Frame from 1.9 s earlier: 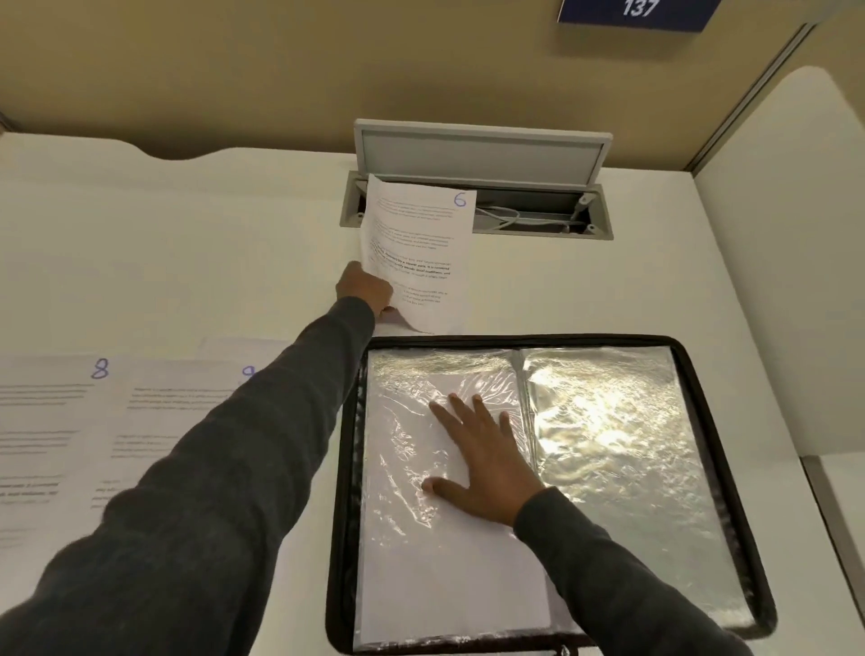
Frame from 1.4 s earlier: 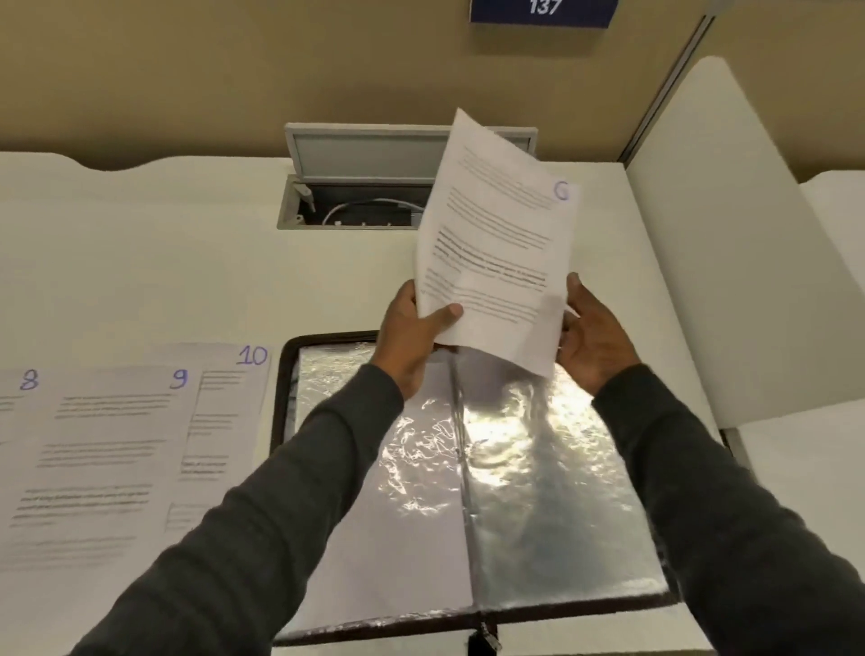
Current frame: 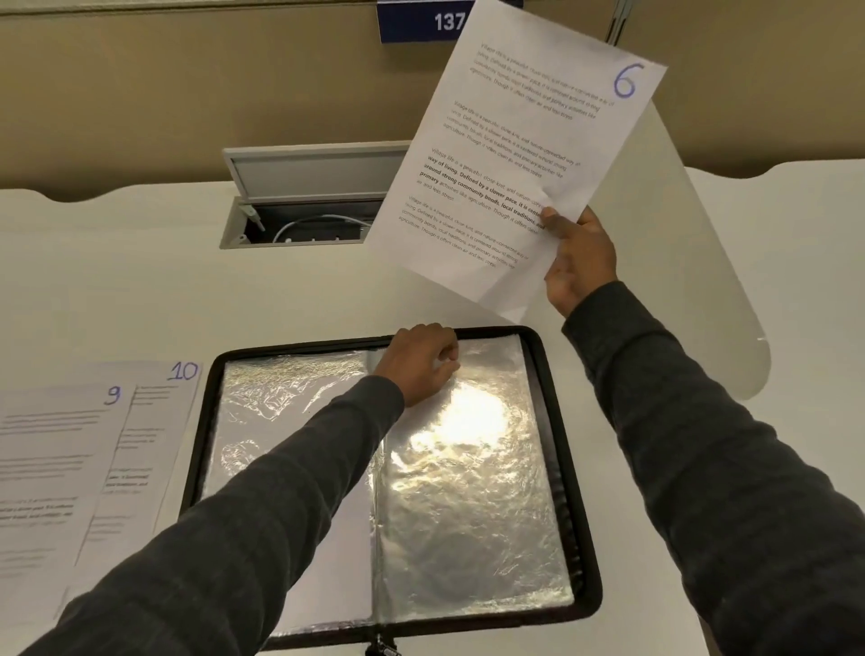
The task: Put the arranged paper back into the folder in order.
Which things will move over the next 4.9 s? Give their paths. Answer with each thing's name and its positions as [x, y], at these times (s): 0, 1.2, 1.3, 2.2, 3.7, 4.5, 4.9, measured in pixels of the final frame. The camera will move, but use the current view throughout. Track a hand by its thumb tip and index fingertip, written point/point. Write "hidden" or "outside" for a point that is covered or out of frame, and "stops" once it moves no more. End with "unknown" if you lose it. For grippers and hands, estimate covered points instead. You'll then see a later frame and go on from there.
printed sheet numbered 6: [511, 160] [488, 167] [487, 168] [469, 238] [439, 321] [446, 334] [448, 339]
left hand: [456, 364]/[452, 360] [463, 367]/[473, 352] [467, 364]/[471, 363] [464, 348]/[454, 343] [484, 367]/[471, 359] [447, 287]/[432, 250] [455, 255]/[451, 257]
right hand: [538, 219]/[542, 198] [515, 224]/[523, 204] [515, 225]/[523, 205] [504, 274]/[504, 260] [479, 319]/[478, 315] [508, 356]/[503, 344] [511, 358]/[506, 348]

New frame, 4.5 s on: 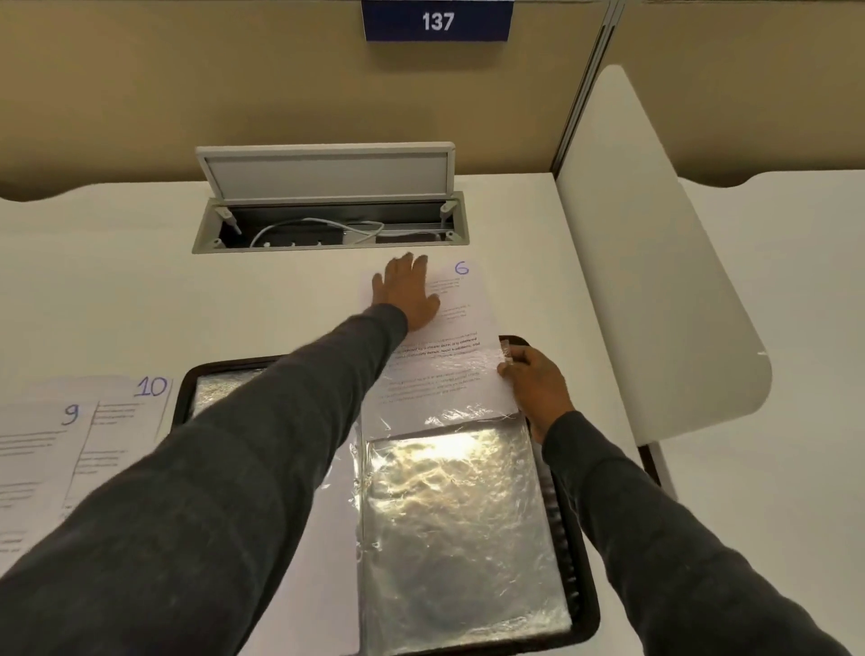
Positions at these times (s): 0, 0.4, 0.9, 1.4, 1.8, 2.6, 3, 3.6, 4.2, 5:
printed sheet numbered 6: [435, 345] [437, 351] [446, 405] [453, 449] [454, 463] [453, 492] [365, 497] [284, 516] [284, 479] [284, 479]
clear plastic sleeve: [457, 494] [456, 495] [457, 490] [458, 484] [457, 483] [450, 478] [369, 479] [305, 488] [305, 446] [305, 446]
left hand: [435, 296]/[420, 257] [443, 262]/[439, 263] [453, 306]/[451, 313] [457, 345]/[456, 346] [467, 359]/[456, 348] [465, 347]/[450, 327] [345, 350]/[344, 388] [189, 464]/[172, 468] [126, 477]/[108, 492] outside
right hand: [499, 367]/[494, 355] [503, 370]/[497, 359] [511, 352]/[497, 354] [509, 351]/[499, 354] [506, 348]/[495, 350] [487, 419]/[485, 424] [381, 388]/[361, 396] [194, 569]/[222, 477] [125, 566]/[151, 473] outside

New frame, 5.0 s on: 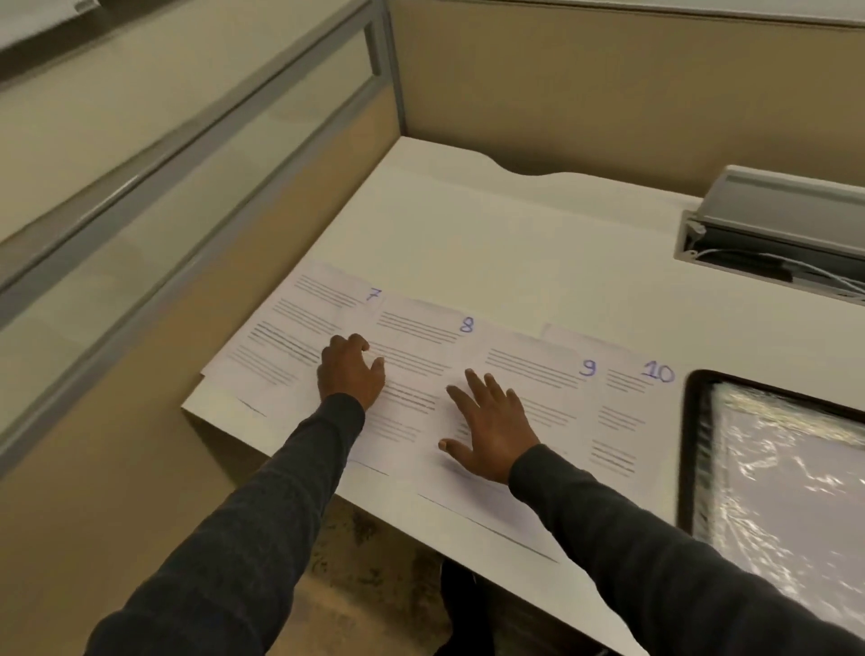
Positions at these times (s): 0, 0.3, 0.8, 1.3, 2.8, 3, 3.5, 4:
printed sheet numbered 7: [291, 338] [297, 336] [304, 339] [348, 347] [724, 476] [770, 471] outside outside
left hand: [380, 359]/[366, 353] [345, 358]/[309, 333] [354, 350]/[320, 329] [369, 359]/[354, 332] [721, 473]/[706, 458] [786, 457]/[776, 434] outside outside
right hand: [440, 438]/[452, 382] [394, 429]/[399, 374] [395, 432]/[399, 379] [392, 429]/[400, 380] outside outside outside outside

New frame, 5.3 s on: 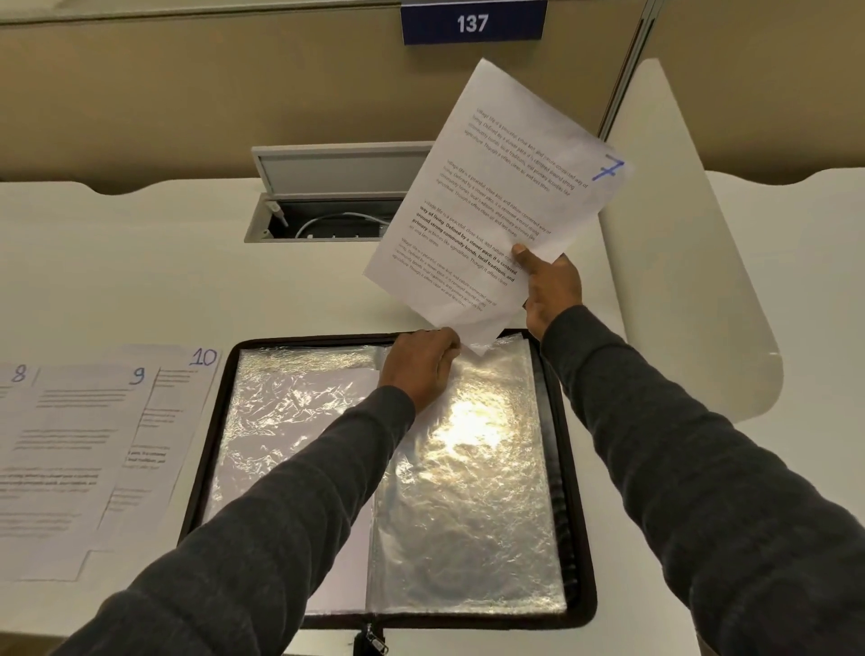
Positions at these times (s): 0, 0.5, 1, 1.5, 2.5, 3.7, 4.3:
printed sheet numbered 7: [492, 207] [525, 174] [525, 162] [525, 160] [485, 251] [465, 288] [452, 341]
left hand: [454, 347]/[453, 349] [461, 359]/[467, 361] [465, 368]/[463, 361] [474, 351]/[460, 360] [473, 349]/[455, 340] [406, 350]/[406, 345] [441, 296]/[417, 246]
right hand: [512, 251]/[523, 246] [536, 226]/[548, 218] [533, 215]/[547, 208] [538, 213]/[551, 202] [510, 266]/[515, 257] [497, 291]/[501, 278] [481, 331]/[484, 325]

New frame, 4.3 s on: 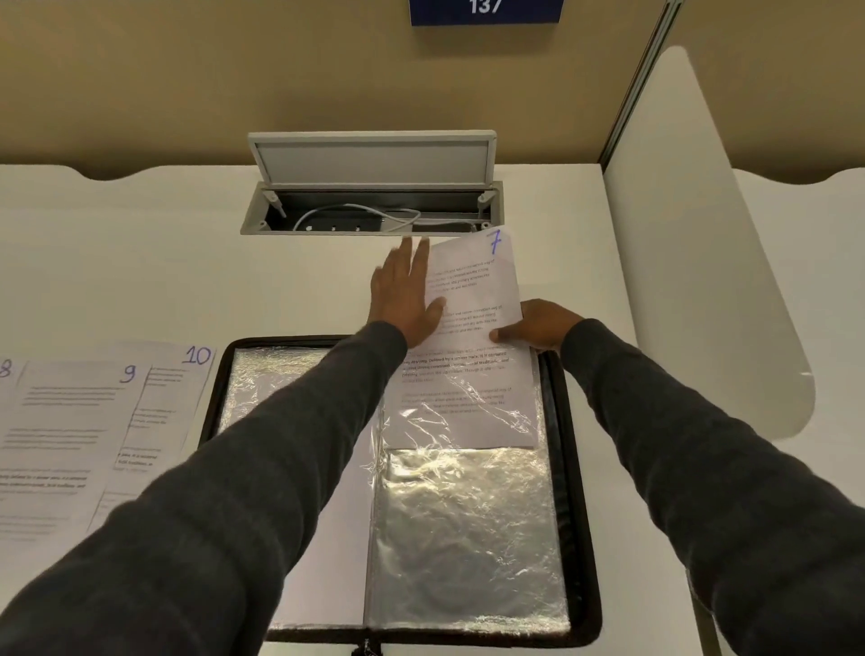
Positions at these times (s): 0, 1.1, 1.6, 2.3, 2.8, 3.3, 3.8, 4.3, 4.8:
printed sheet numbered 7: [457, 345] [467, 462] [464, 488] [281, 501] [282, 499] [289, 484] stops
printed sheet numbered 8: [7, 385] [7, 385] [7, 385] [7, 385] [7, 385] [7, 385] outside outside outside
clear plastic sleeve: [466, 480] [467, 476] [466, 477] [283, 488] [284, 483] [288, 472] stops
left hand: [446, 298]/[422, 244] [476, 354]/[466, 350] [474, 349]/[464, 332] [279, 413]/[278, 411] [229, 432]/[218, 439] [83, 424]/[70, 430] outside outside outside
right hand: [487, 336]/[490, 328] [518, 361]/[518, 371] [505, 411]/[517, 420] [297, 397]/[285, 400] [210, 511]/[248, 433] [127, 497]/[152, 425] [29, 526]/[29, 467] [37, 520]/[45, 467] outside/[24, 435]

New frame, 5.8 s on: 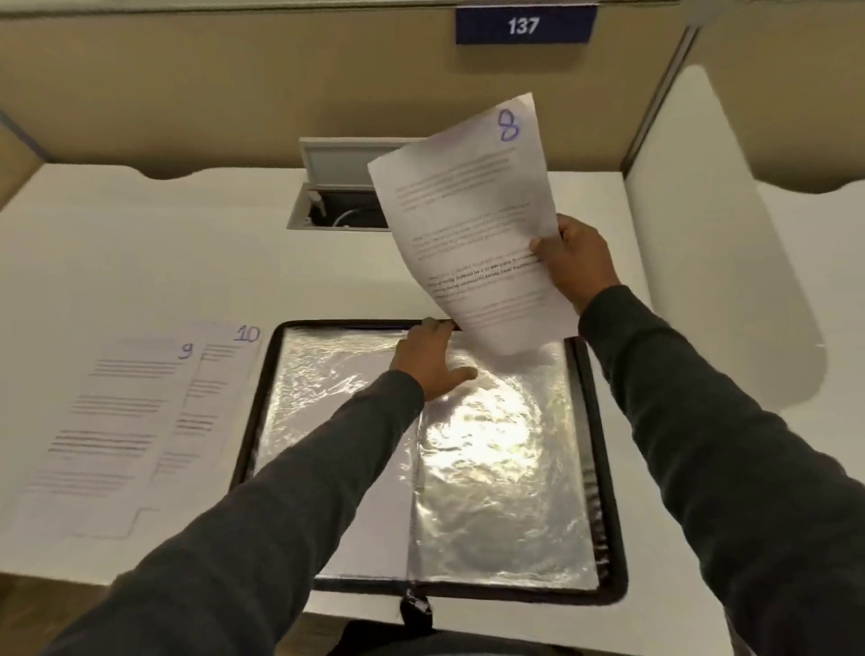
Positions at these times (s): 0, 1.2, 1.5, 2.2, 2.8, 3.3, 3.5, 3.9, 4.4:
printed sheet numbered 8: [476, 227] [557, 165] [553, 175] [554, 180] [536, 203] [522, 251] [516, 263] [489, 313] [492, 324]
left hand: [478, 373]/[458, 330] [496, 350]/[498, 344] [494, 355]/[492, 353] [510, 366]/[512, 349] [503, 346]/[500, 345] [495, 338]/[487, 328] [456, 334]/[457, 332] [458, 332]/[455, 326] [498, 276]/[490, 234]
right hand: [538, 239]/[525, 229] [568, 224]/[580, 222] [565, 235]/[579, 236] [570, 239]/[579, 235] [554, 254]/[559, 245] [554, 274]/[555, 263] [551, 281]/[549, 269] [522, 311]/[521, 306] [528, 327]/[532, 336]

